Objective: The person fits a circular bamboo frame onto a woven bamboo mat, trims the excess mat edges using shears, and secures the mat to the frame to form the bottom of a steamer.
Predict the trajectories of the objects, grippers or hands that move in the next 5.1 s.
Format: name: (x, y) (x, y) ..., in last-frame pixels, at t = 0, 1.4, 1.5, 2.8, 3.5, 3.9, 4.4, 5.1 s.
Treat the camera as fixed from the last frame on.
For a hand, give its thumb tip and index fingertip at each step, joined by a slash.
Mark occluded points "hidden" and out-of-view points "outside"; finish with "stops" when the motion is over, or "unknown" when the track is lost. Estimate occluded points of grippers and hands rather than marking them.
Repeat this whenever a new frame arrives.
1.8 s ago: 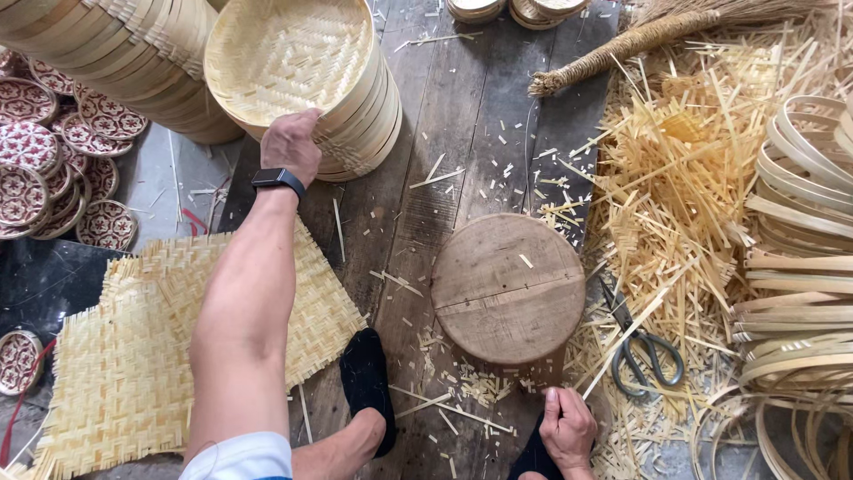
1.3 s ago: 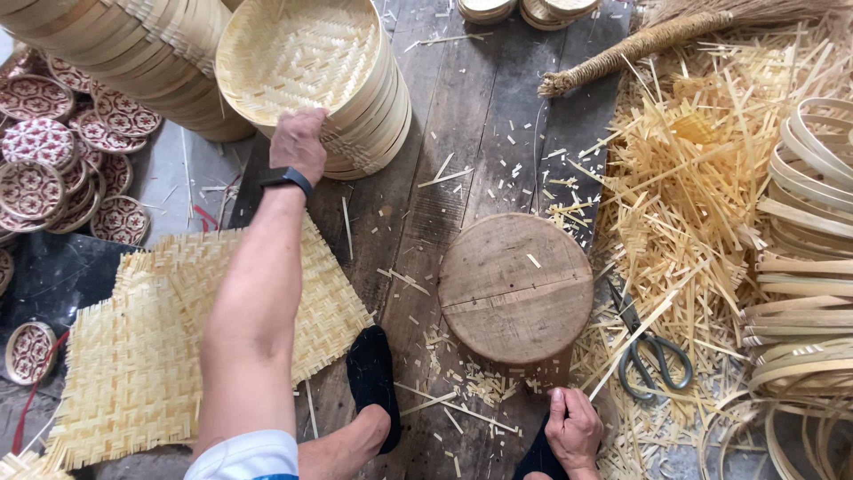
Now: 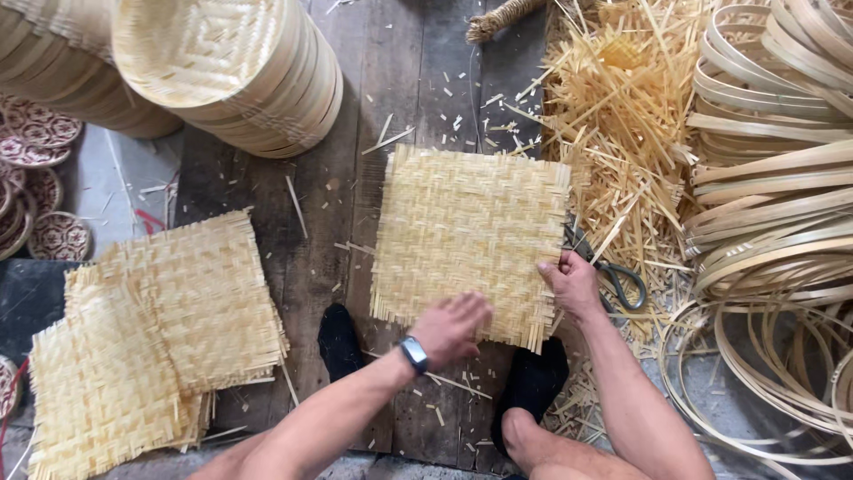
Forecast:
circular bamboo frame: hidden hidden hidden (723, 260) (526, 253) (476, 223) (466, 242) (470, 246)
left hand: (474, 337)/(483, 306) (406, 245)/(388, 235) (407, 247)/(389, 237) (488, 215)/(515, 214) (381, 205)/(401, 214) (362, 220)/(377, 210) (392, 247)/(386, 244) (399, 249)/(391, 242)
right hand: (543, 262)/(544, 258) (469, 286)/(475, 245) (487, 280)/(496, 244) (664, 413)/(659, 388) (656, 234)/(642, 199) (576, 231)/(587, 201) (541, 247)/(546, 225) (547, 254)/(550, 244)

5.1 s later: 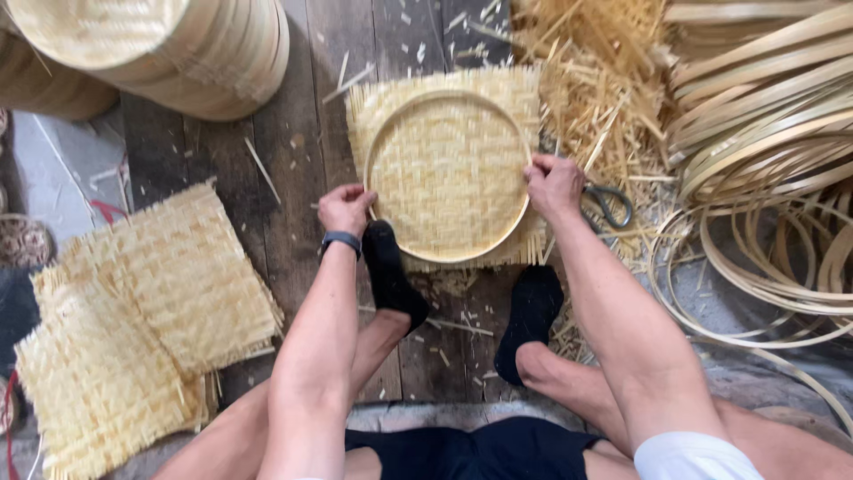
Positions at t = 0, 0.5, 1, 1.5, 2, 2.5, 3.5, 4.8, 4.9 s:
woven bamboo mat: (446, 173) (446, 173) (473, 139) (476, 145) (482, 140) (470, 157) (469, 166) (477, 162) (469, 168)
circular bamboo frame: (446, 176) (455, 174) (470, 154) (471, 162) (474, 153) (465, 162) (467, 168) (476, 166) (469, 171)
left hand: (371, 194)/(361, 188) (385, 186)/(378, 183) (438, 86)/(422, 60) (465, 66)/(467, 54) (471, 56)/(477, 50) (471, 57)/(453, 82) (406, 90)/(399, 110) (393, 151)/(369, 155) (383, 165)/(362, 169)
right hand: (528, 170)/(529, 159) (544, 162)/(550, 150) (455, 214)/(461, 174) (442, 241)/(438, 192) (503, 57)/(510, 37) (520, 38)/(524, 46) (438, 58)/(464, 91) (474, 217)/(474, 180) (516, 203)/(509, 183)

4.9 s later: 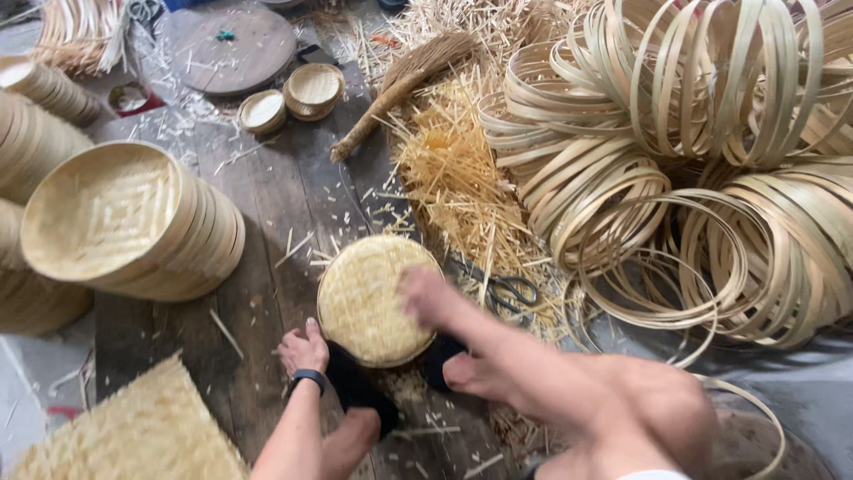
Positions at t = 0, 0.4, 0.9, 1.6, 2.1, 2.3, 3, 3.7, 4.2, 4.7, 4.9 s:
woven bamboo mat: (380, 300) (380, 300) (387, 298) (390, 324) (381, 309) (382, 309) (382, 318) (384, 321) (378, 329) stops
circular bamboo frame: (380, 303) (380, 303) (387, 298) (390, 324) (381, 309) (382, 309) (382, 318) (384, 321) (378, 329) stops
round wooden mold: hidden hidden (388, 301) (391, 326) (382, 311) (382, 312) (382, 319) (384, 322) (378, 331) stops
metal shears: (497, 289) (497, 289) (497, 289) (480, 292) (493, 316) (496, 318) (470, 315) (437, 299) (429, 296) (441, 299) (458, 306)
left hand: (312, 319)/(295, 329) (298, 335)/(300, 348) (295, 318)/(316, 319) (376, 300)/(338, 313) (421, 314)/(392, 281) (421, 316)/(394, 283) (418, 331)/(403, 290) (411, 347)/(415, 305) (420, 329)/(383, 308) (417, 351)/(392, 310) (413, 359)/(398, 316)
right hand: (414, 313)/(403, 300) (448, 266)/(456, 267) (462, 248)/(440, 264) (486, 312)/(499, 291) (502, 344)/(511, 333) (498, 330)/(510, 329) (470, 318)/(490, 319) (448, 299)/(469, 299) (441, 297)/(451, 285) (451, 301)/(460, 292) (466, 308)/(474, 293)

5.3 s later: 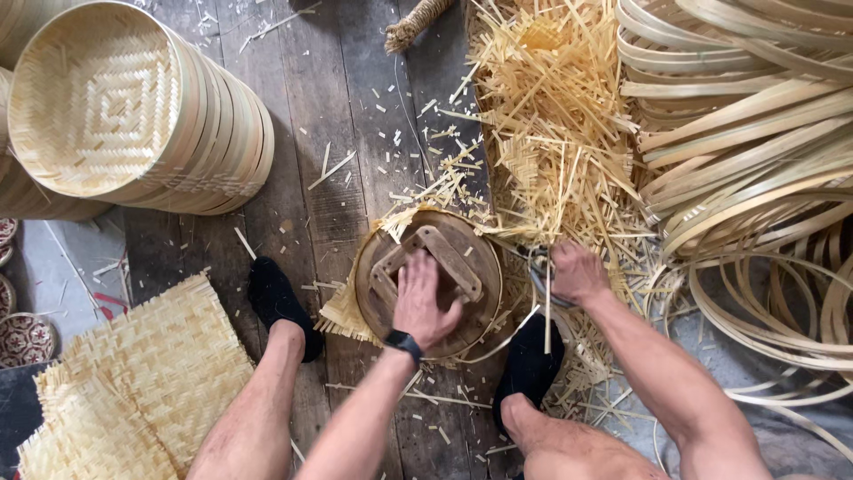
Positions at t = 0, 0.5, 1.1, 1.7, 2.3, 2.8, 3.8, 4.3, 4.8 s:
metal shears: (534, 264) (529, 256) (504, 243) (507, 254) (514, 251) (521, 248) (536, 265) (535, 250) (500, 235)
left hand: (462, 304)/(429, 251) (472, 293)/(431, 243) (468, 316)/(449, 252) (449, 331)/(460, 273) (479, 296)/(437, 260) (475, 317)/(447, 266) (441, 350)/(453, 291) (423, 351)/(449, 301) (428, 350)/(450, 306)
right hand: (549, 266)/(557, 254) (545, 273)/(554, 257) (512, 251)/(538, 232) (524, 252)/(529, 242) (523, 257)/(537, 249) (551, 257)/(551, 254) (537, 268)/(565, 275) (541, 257)/(562, 256) (533, 238)/(532, 238)

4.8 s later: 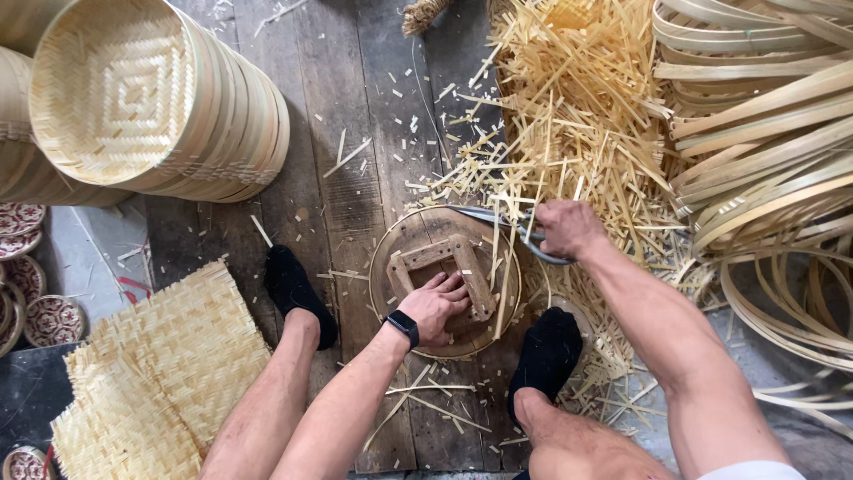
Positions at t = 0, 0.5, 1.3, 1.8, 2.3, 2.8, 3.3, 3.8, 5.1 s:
woven bamboo mat: (445, 281) (445, 279) (453, 283) (450, 285) (447, 282) (441, 286) (455, 255) (454, 251) (360, 219)
circular bamboo frame: (445, 281) (445, 279) (453, 283) (450, 285) (447, 282) (441, 286) (455, 255) (454, 251) (360, 219)
round wooden mold: (445, 281) (445, 279) (451, 284) (450, 287) (445, 286) (438, 289) (455, 257) (453, 253) (487, 260)
metal shears: (521, 227) (525, 224) (612, 245) stops
left hand: (444, 341)/(468, 298) (450, 337)/(471, 299) (476, 223)/(474, 215) (507, 238)/(494, 228) (409, 224)/(404, 224) (376, 247)/(368, 253) (394, 286)/(397, 293) (429, 315)/(423, 317) (248, 226)/(287, 234)
right hand: (556, 230)/(555, 230) (554, 228)/(558, 220) (636, 265)/(654, 243) (515, 292)/(520, 292) (632, 240)/(673, 203) (513, 307)/(521, 294) (523, 272)/(533, 260) (521, 274)/(524, 277) (539, 255)/(500, 246)

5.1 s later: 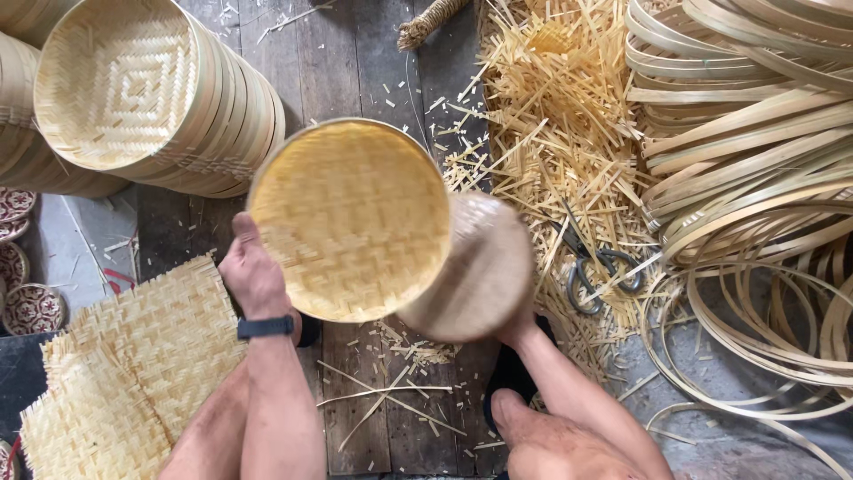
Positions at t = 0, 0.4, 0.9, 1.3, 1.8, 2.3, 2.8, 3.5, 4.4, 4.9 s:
woven bamboo mat: (349, 220) (425, 257) (435, 235) (285, 106) (97, 83) (102, 114) stops
circular bamboo frame: (349, 220) (425, 257) (435, 235) (285, 106) (97, 83) (102, 114) stops
round wooden mold: (469, 269) (456, 262) (440, 253) (427, 245) stops
woven bamboo mat: (157, 344) (157, 344) (157, 344) (157, 344) (157, 344) (157, 344) (187, 372) (331, 251) (414, 248) (447, 252)
left hand: (242, 219)/(277, 232) (350, 208)/(353, 238) (475, 318)/(482, 290) (280, 205)/(285, 192) (146, 159)/(165, 154) (216, 235)/(176, 200) (278, 354)/(238, 357) (329, 346)/(337, 325) (367, 268)/(355, 266) (457, 311)/(457, 308)
right hand: (518, 265)/(481, 257) (512, 303)/(505, 313) (504, 310)/(510, 317) (508, 306)/(511, 310) (508, 306)/(513, 310) (513, 305)/(516, 308) (516, 301)/(521, 304) (526, 267)/(513, 270) (447, 280)/(454, 237) (434, 294)/(432, 256)

